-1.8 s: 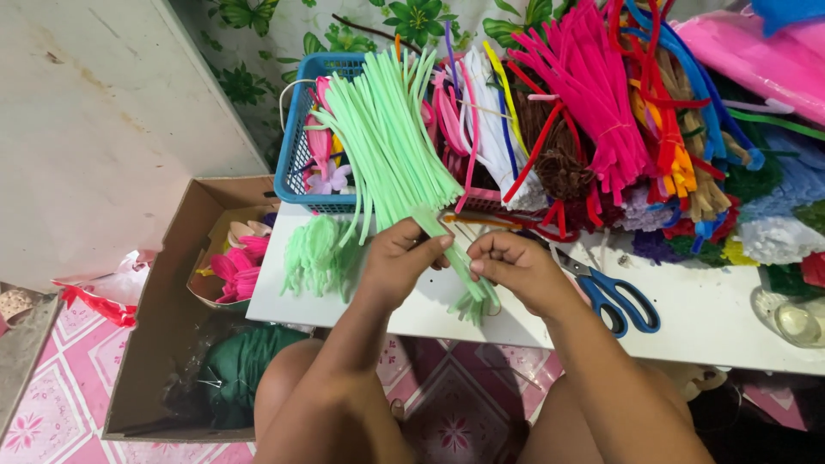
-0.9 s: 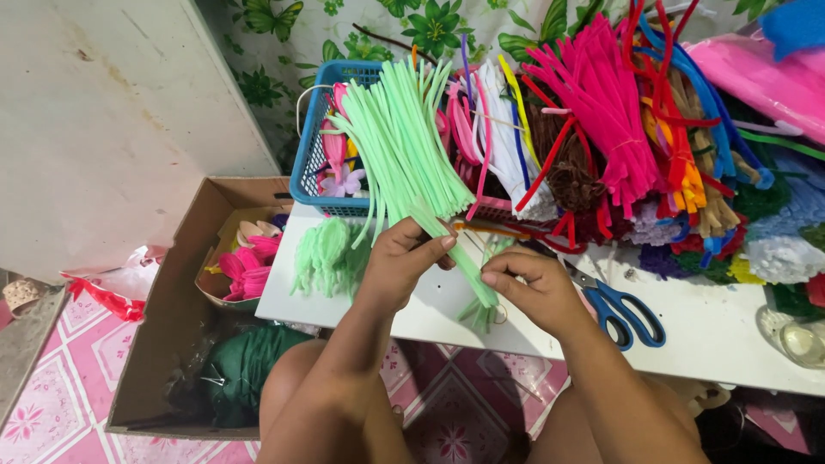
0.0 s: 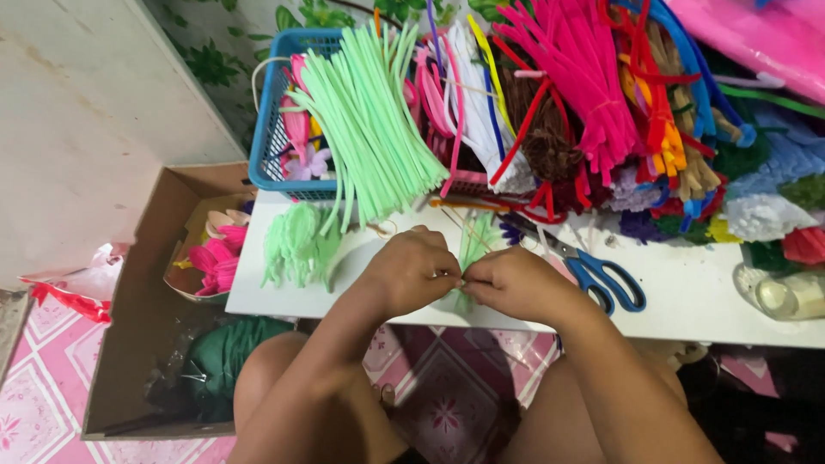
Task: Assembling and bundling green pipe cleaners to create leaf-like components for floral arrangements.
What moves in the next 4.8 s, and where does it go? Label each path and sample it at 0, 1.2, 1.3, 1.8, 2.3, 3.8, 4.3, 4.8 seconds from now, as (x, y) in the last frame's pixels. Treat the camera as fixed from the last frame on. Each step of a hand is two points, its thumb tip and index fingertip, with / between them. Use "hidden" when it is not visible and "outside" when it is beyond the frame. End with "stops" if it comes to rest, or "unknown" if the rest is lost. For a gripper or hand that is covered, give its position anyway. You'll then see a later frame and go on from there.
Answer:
light green pipe cleaner leaf piece: (462, 284) (461, 235) (460, 233) (466, 234) (466, 263) (435, 235) (439, 233) (440, 231)
left hand: (453, 275)/(453, 275) (458, 222)/(457, 226) (461, 218)/(457, 222) (470, 237)/(474, 240) (469, 272)/(454, 283) (416, 216)/(428, 216) (434, 226)/(427, 245) (421, 223)/(422, 227)
right hand: (470, 286)/(475, 291) (468, 231)/(470, 244) (468, 234)/(472, 249) (460, 259)/(454, 277) (479, 257)/(475, 252) (460, 267)/(456, 242) (443, 245)/(439, 230) (451, 255)/(451, 227)

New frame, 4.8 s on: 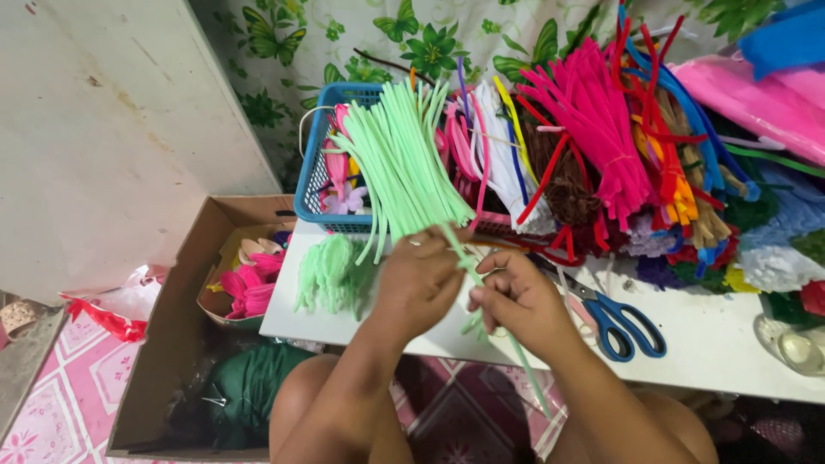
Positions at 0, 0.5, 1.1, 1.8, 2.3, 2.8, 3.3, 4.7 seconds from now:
light green pipe cleaner leaf piece: (474, 273) (487, 282) (509, 316) (530, 318) (529, 320) (562, 311) (540, 351) (516, 363)
left hand: (460, 264)/(460, 268) (442, 262)/(442, 259) (495, 292)/(493, 284) (515, 311)/(515, 306) (512, 316)/(511, 315) (543, 349)/(529, 355) (521, 368)/(510, 369) (526, 345)/(514, 354)
right hand: (482, 297)/(483, 271) (671, 272)/(655, 255) (588, 258)/(568, 249) (546, 265)/(533, 239) (546, 268)/(532, 260) (641, 187)/(633, 178) (564, 360)/(558, 348) (556, 337)/(559, 343)

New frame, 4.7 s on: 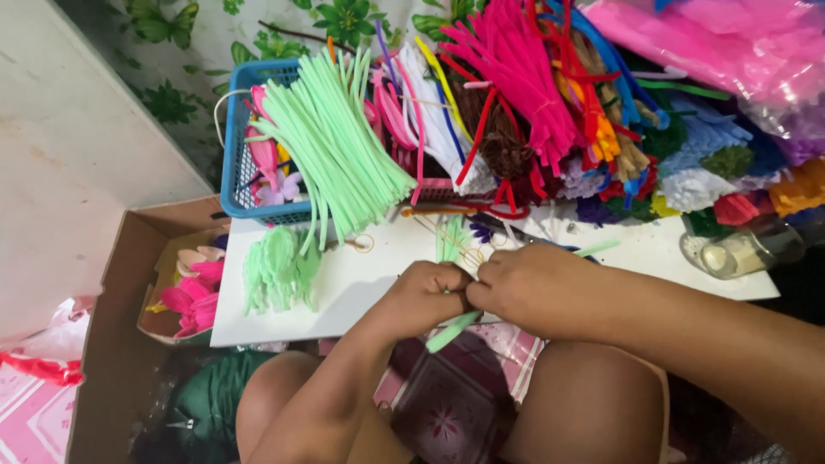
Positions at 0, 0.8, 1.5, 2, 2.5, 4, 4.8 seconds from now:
light green pipe cleaner leaf piece: (460, 324) (483, 302) (452, 276) (396, 221) (436, 220) (435, 235) (425, 240)
left hand: (468, 305)/(458, 315) (480, 305)/(468, 319) (440, 290)/(441, 291) (387, 236)/(388, 230) (427, 232)/(427, 227) (427, 237)/(427, 242) (410, 234)/(410, 238)
right hand: (492, 291)/(495, 296) (511, 292)/(494, 284) (471, 266)/(480, 268) (514, 272)/(512, 263) (495, 249)/(470, 230) (454, 247)/(443, 237) (448, 256)/(435, 248)

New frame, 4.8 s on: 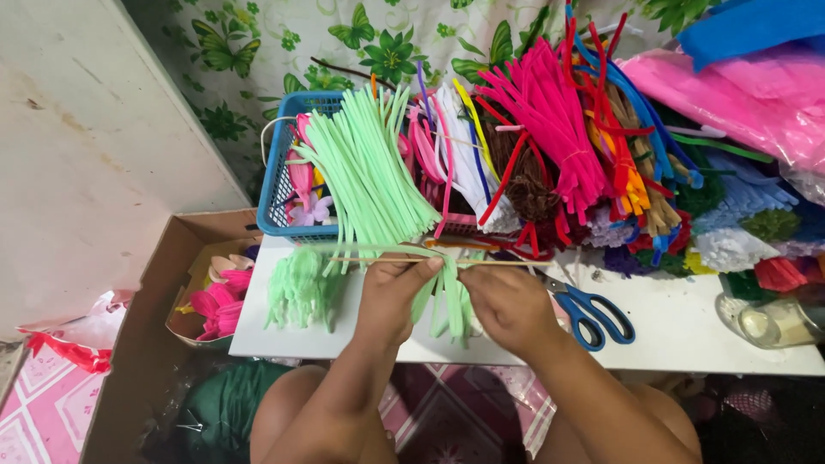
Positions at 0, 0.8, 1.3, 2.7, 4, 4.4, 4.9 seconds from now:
light green pipe cleaner leaf piece: (449, 271) (450, 299) (448, 301) (452, 299) (457, 293) (468, 285) (465, 294)
thin wooden skewer: (441, 262) (456, 292) (453, 289) (454, 289) (438, 278) (462, 265) (456, 269)
left hand: (434, 263)/(434, 266) (441, 284)/(429, 289) (439, 281)/(431, 284) (436, 282)/(429, 285) (450, 287)/(447, 289) (451, 296)/(441, 287) (455, 284)/(458, 286)
right hand: (470, 289)/(458, 279) (480, 273)/(481, 269) (480, 272)/(481, 270) (477, 284)/(470, 281) (490, 284)/(481, 267) (486, 278)/(472, 269) (479, 280)/(471, 273)

